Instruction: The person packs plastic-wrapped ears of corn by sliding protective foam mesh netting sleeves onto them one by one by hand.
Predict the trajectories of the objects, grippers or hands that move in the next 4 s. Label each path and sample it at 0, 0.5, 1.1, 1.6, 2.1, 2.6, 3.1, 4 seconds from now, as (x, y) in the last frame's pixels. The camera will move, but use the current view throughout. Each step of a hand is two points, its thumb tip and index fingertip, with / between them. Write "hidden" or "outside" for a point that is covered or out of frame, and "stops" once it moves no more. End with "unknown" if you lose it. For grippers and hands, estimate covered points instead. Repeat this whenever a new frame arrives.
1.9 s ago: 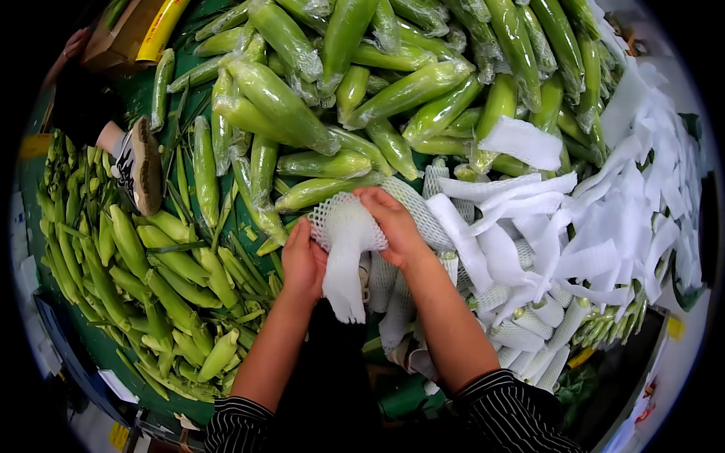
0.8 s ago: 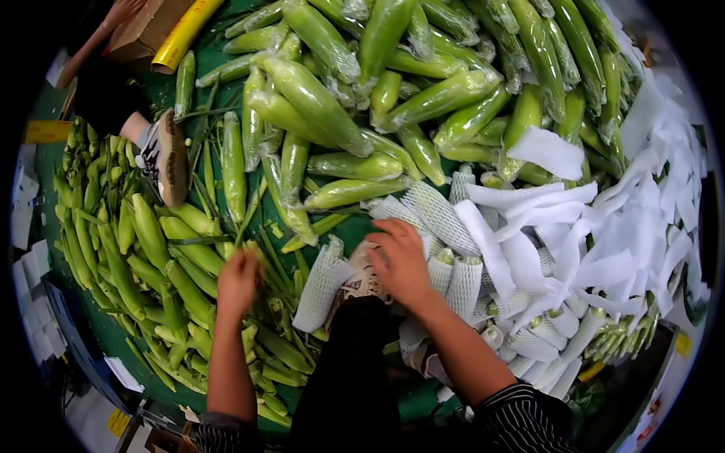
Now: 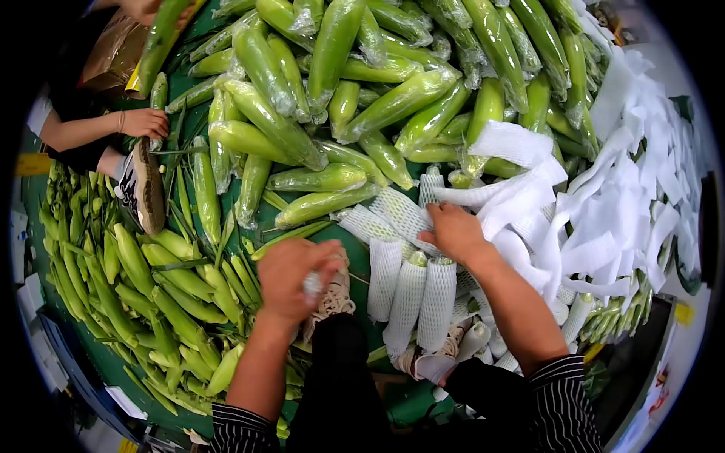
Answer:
plastic-wrapped ear of corn: (310, 283) (328, 243) (364, 264) (376, 258) (396, 327) (370, 334) stops
white foam mesh sleeve: (467, 197) (348, 302) (447, 245) (395, 255) (396, 327) (370, 343) stops
plastic-wrapped ear of corn: (324, 205) (324, 205) (324, 205) (324, 205) (324, 205) (312, 218) (307, 211) (313, 246)
white foam mesh sleeve: hidden hidden hidden hidden hidden (454, 233) (390, 303) (348, 256)
left hand: (330, 253)/(327, 241) (353, 235)/(345, 228) (366, 283)/(359, 272) (324, 253)/(337, 247) (341, 318)/(353, 312) (293, 243)/(286, 209) (317, 223)/(315, 201) (316, 275)/(317, 259)
right hand: (429, 229)/(434, 211) (363, 244)/(355, 238) (409, 239)/(392, 229) (376, 246)/(375, 234) (388, 273)/(375, 266) (467, 252)/(461, 239) (381, 275)/(383, 247) (331, 239)/(332, 226)

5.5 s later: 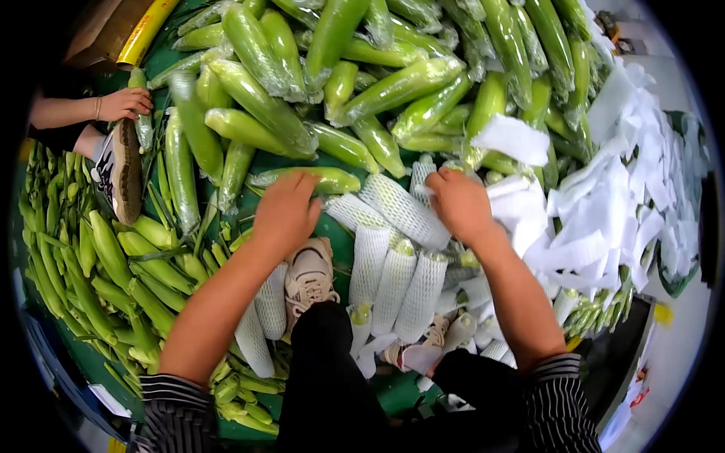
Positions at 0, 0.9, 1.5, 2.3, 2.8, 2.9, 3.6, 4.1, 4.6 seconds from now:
plastic-wrapped ear of corn: (308, 180) (305, 211) (330, 235) (294, 258) (285, 334) (285, 334) (285, 334) (285, 334) hidden
white foam mesh sleeve: (498, 187) (332, 268) (438, 247) (294, 260) (285, 342) (285, 342) (285, 342) (285, 342) hidden
plastic-wrapped ear of corn: (343, 147) (343, 147) (343, 147) (343, 147) (343, 147) (343, 147) (364, 182) (306, 209) (319, 221)
white foam mesh sleeve: hidden (487, 202) (487, 202) (487, 202) (487, 202) (507, 202) (444, 212) (320, 234) (425, 290)
left hand: (307, 212)/(311, 191) (332, 199)/(328, 198) (332, 255)/(335, 237) (280, 249)/(281, 224) (260, 263)/(267, 250) (294, 215)/(306, 198) (376, 186)/(383, 148) (329, 196)/(325, 185) (333, 238)/(336, 219)
right hand: (441, 201)/(436, 185) (359, 214)/(343, 195) (379, 223)/(369, 214) (307, 212)/(302, 209) (408, 221)/(409, 195) (443, 207)/(437, 183) (427, 199)/(434, 184) (345, 209)/(332, 192) (401, 215)/(409, 211)

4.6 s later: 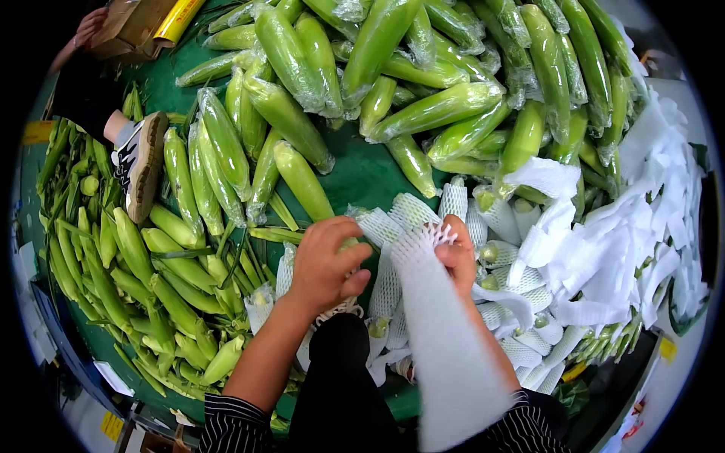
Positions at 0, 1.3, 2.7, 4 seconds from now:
plastic-wrapped ear of corn: (349, 243) (299, 313) hidden hidden
white foam mesh sleeve: (447, 334) (299, 326) hidden hidden
plastic-wrapped ear of corn: (302, 181) (302, 181) (391, 252) (387, 238)
white foam mesh sleeve: hidden hidden (396, 282) (398, 306)
left hand: (363, 264)/(367, 247) (289, 299)/(290, 286) (396, 243)/(393, 214) (373, 237)/(376, 223)
right hand: (432, 252)/(440, 248) (311, 266)/(310, 254) (416, 226)/(405, 217) (430, 243)/(427, 221)

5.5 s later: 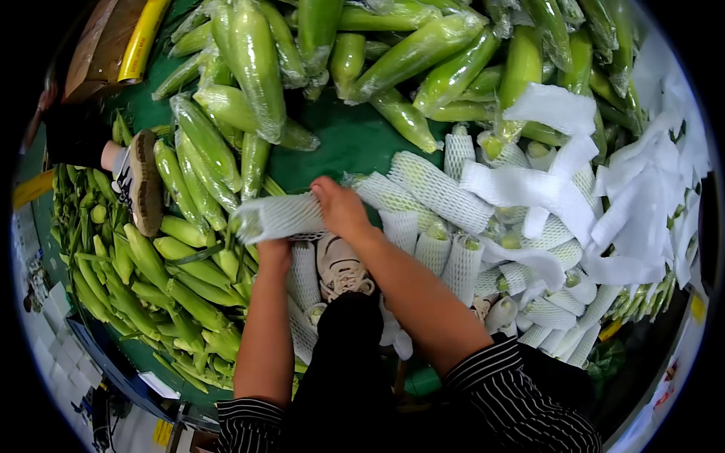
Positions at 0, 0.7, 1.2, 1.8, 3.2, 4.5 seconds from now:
plastic-wrapped ear of corn: (252, 117) (252, 117) (248, 133) (324, 212) (316, 211) hidden
white foam mesh sleeve: (510, 185) (510, 185) (523, 176) (357, 274) (342, 207) hidden
plastic-wrapped ear of corn: (257, 70) (257, 70) (257, 70) (257, 70) (257, 70) (332, 174)
white foam mesh sleeve: hidden hidden hidden (526, 258) (526, 258) (559, 282)
left hand: (274, 208)/(278, 199) (288, 206)/(280, 189) (221, 101)/(211, 102) (353, 196)/(334, 196) (289, 199)/(295, 193) (383, 171)/(390, 149)
right hand: (312, 188)/(311, 185) (499, 282)/(490, 266) (495, 224)/(494, 213) (353, 229)/(344, 186) (349, 185)/(343, 179) (503, 270)/(501, 262)

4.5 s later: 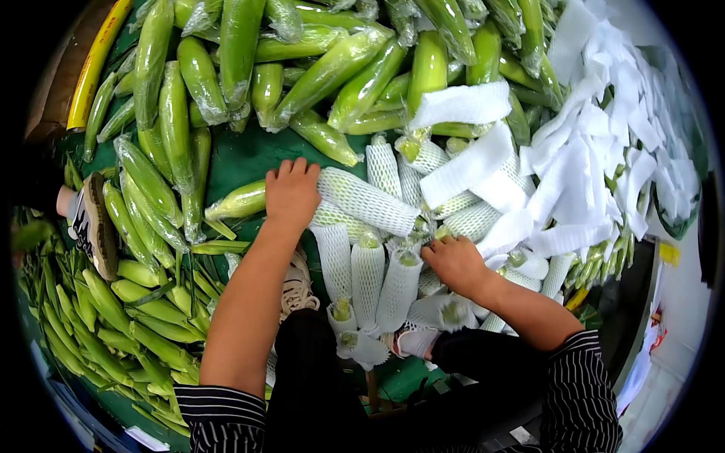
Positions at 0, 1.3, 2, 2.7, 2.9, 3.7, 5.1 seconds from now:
plastic-wrapped ear of corn: (258, 197) (228, 229) (245, 253) (250, 272) (252, 262) (236, 240) outside
white foam mesh sleeve: (498, 262) (360, 306) (283, 256) (280, 299) (281, 285) (252, 246) outside
left hand: (309, 190)/(313, 167) (288, 256)/(277, 236) (225, 250)/(237, 242) (258, 247)/(260, 251) (234, 231)/(245, 242) (231, 210)/(244, 211) outside
right hand: (440, 263)/(437, 255) (316, 240)/(308, 216) (284, 222)/(277, 219) (278, 230)/(272, 233) (280, 220)/(273, 223) (277, 193)/(266, 206) outside

